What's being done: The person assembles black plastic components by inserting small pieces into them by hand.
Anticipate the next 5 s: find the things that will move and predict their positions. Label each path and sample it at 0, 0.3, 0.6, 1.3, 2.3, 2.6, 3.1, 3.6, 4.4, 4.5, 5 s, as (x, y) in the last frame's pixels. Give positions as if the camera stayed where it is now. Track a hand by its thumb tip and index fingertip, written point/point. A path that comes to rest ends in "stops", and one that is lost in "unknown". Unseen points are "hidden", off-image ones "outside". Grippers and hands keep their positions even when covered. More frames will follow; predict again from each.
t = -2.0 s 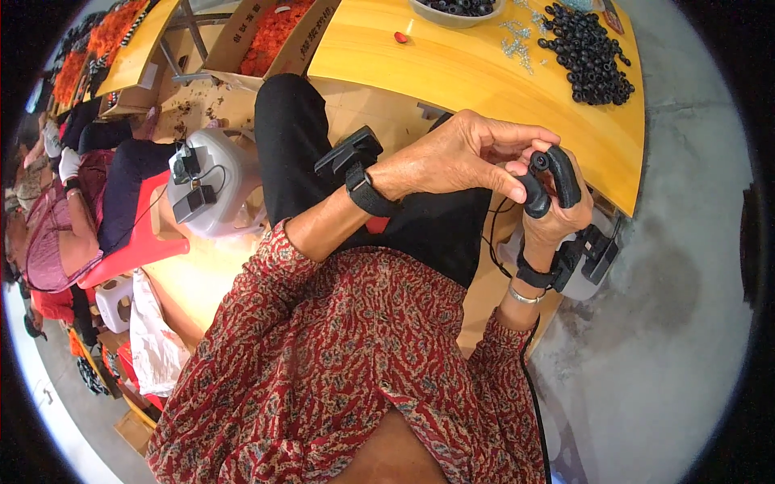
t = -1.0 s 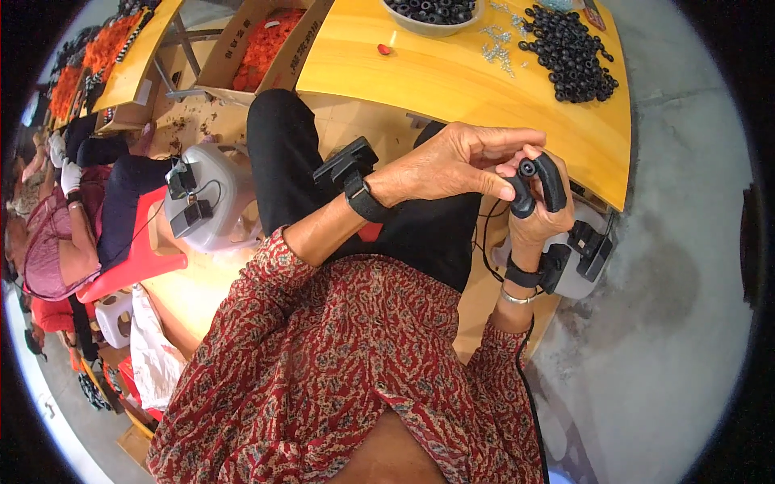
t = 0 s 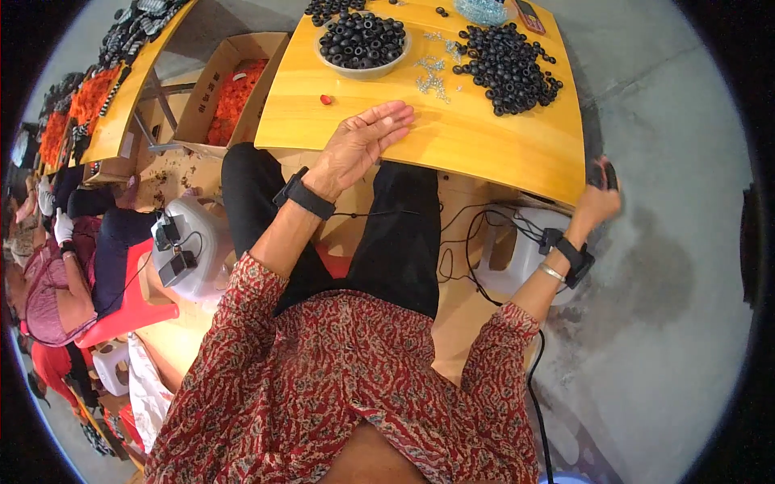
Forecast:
black plastic wheel-shaped component: hidden hidden hidden (449, 128) (402, 110) (405, 116) stops
left hand: (390, 120)/(403, 106) (392, 118)/(407, 106) (396, 121)/(410, 110) (422, 130)/(436, 122) (394, 105)/(413, 102) (396, 110)/(416, 109) (396, 111)/(414, 110) unknown
right hand: (597, 167)/(603, 161) (522, 120)/(530, 107) (521, 117)/(525, 105) (446, 138)/(454, 121) (479, 79)/(481, 72) (461, 75)/(461, 69) (473, 78)/(474, 68) (450, 90)/(454, 81) (452, 121)/(456, 113) (449, 120)/(452, 114) (461, 131)/(464, 121)

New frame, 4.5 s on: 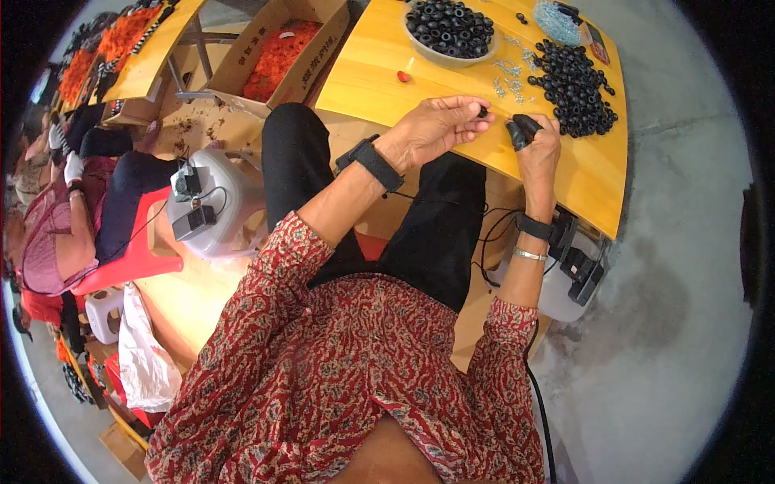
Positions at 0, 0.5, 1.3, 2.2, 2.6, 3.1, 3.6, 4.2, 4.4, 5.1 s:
black plastic wheel-shaped component: (482, 111) (483, 117) (504, 139) (504, 168) (507, 148) (501, 135) (500, 142) (499, 133) (495, 134) (491, 132)
small silver metal pin: hidden (524, 134) (507, 150) hidden hidden hidden hidden hidden hidden hidden
left hand: (471, 105)/(484, 107) (471, 114)/(487, 105) (495, 142)/(508, 130) (497, 162)/(510, 159) (499, 143)/(511, 143) (491, 133)/(504, 127) (489, 135)/(504, 132) (490, 130)/(503, 125) (484, 130)/(498, 124) (478, 129)/(493, 122)
right hand: (513, 126)/(517, 120) (529, 142)/(534, 133) (510, 160)/(521, 152) (504, 178)/(521, 155) (528, 156)/(538, 141) (582, 143)/(587, 135) (582, 141)/(585, 135) (576, 157)/(581, 153) (562, 146)/(566, 138) (561, 139)/(562, 129)

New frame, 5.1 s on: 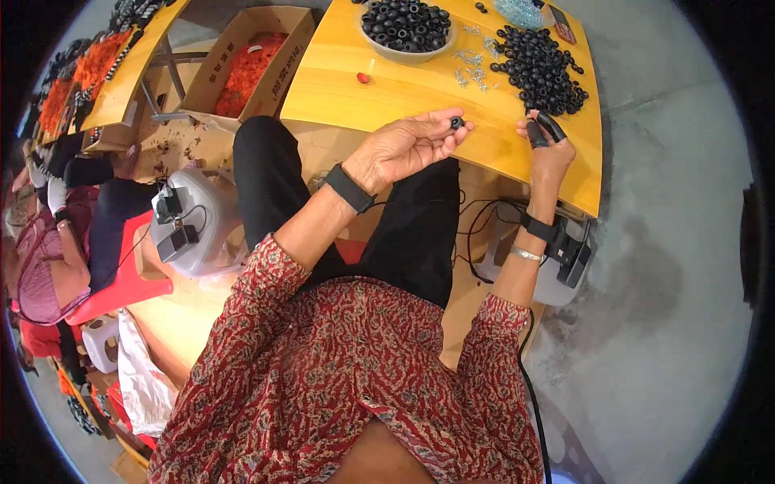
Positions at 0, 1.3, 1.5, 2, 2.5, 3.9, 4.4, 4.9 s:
black plastic wheel-shaped component: (457, 122) (466, 137) (465, 138) (460, 141) (460, 141) (458, 126) (461, 130) (466, 132)
small black plastic insert: (530, 116) (472, 134) (470, 134) (468, 133) (469, 132) (465, 140) stops
left hand: (442, 121)/(458, 112) (458, 128)/(465, 129) (457, 131)/(465, 132) (457, 129)/(465, 132) (457, 129)/(465, 132) (446, 121)/(459, 119) (450, 125)/(462, 121) (454, 128)/(465, 123)
right hand: (531, 122)/(532, 112) (480, 140)/(482, 99) (479, 144)/(476, 100) (478, 147)/(482, 124) (478, 145)/(480, 130) (469, 149)/(478, 144) stops

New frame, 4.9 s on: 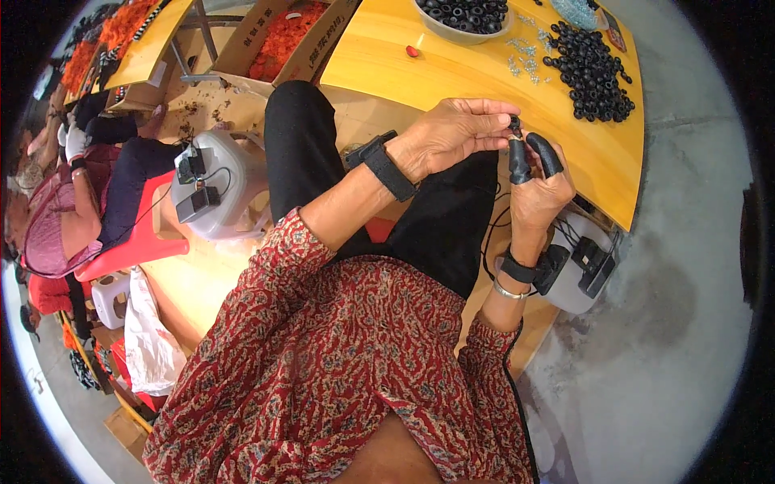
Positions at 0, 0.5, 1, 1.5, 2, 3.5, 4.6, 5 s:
black plastic wheel-shaped component: (515, 122) (516, 123) (517, 123) (518, 122) (518, 128) (519, 151) (523, 162) (520, 158)
left hand: (503, 117)/(514, 113) (504, 117)/(516, 114) (507, 119)/(518, 116) (515, 127)/(520, 118) (516, 133)/(521, 124) (516, 154)/(525, 154) (519, 169)/(523, 135) (515, 161)/(521, 131)
right hand: (518, 143)/(528, 138) (519, 141)/(529, 138) (520, 144)/(530, 140) (521, 144)/(531, 142) (519, 150)/(530, 143) (493, 166)/(523, 129) (492, 174)/(515, 143) (493, 170)/(512, 145)

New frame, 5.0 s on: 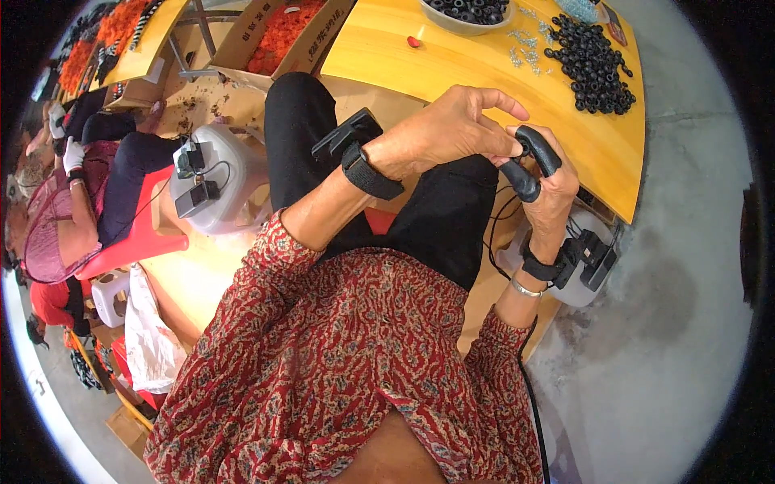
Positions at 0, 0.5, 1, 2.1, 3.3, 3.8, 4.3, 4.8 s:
black plastic wheel-shaped component: (523, 148) (529, 153) (532, 161) (528, 153) (524, 165) stops
left hand: (518, 150)/(523, 121) (524, 158)/(531, 128) (524, 181)/(543, 136) (518, 142)/(532, 129) (519, 140)/(534, 140) (513, 147)/(529, 143) (519, 158)/(529, 147) (514, 152)/(522, 167)
right hand: (496, 160)/(515, 135) (505, 160)/(524, 140) (507, 164)/(527, 145) (500, 159)/(523, 136) (496, 168)/(524, 152) (494, 174)/(521, 159) (501, 176)/(521, 152) (502, 173)/(523, 150)

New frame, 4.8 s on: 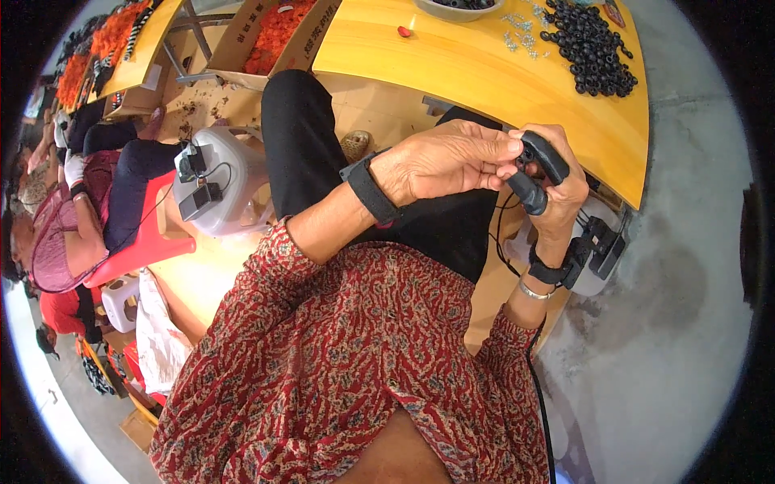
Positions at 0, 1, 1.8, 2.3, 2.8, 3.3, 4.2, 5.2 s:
black plastic wheel-shaped component: (527, 152) (529, 117) (526, 123) (525, 128) (523, 135) (530, 146) stops
small black plastic insert: hidden (526, 131) (525, 136) (524, 141) (520, 148) (524, 160) (527, 156) (531, 158)
left hand: (514, 140)/(524, 155) (520, 113)/(539, 105) (510, 121)/(529, 109) (510, 124)/(529, 114) (510, 132)/(530, 124) (521, 142)/(541, 134) (520, 137)/(540, 126) (520, 137)/(532, 132)
right hand: (503, 161)/(523, 138) (512, 131)/(542, 105) (516, 142)/(538, 137) (520, 141)/(540, 141) (513, 151)/(535, 152) (507, 158)/(540, 139) (499, 162)/(534, 117) (504, 154)/(527, 125)

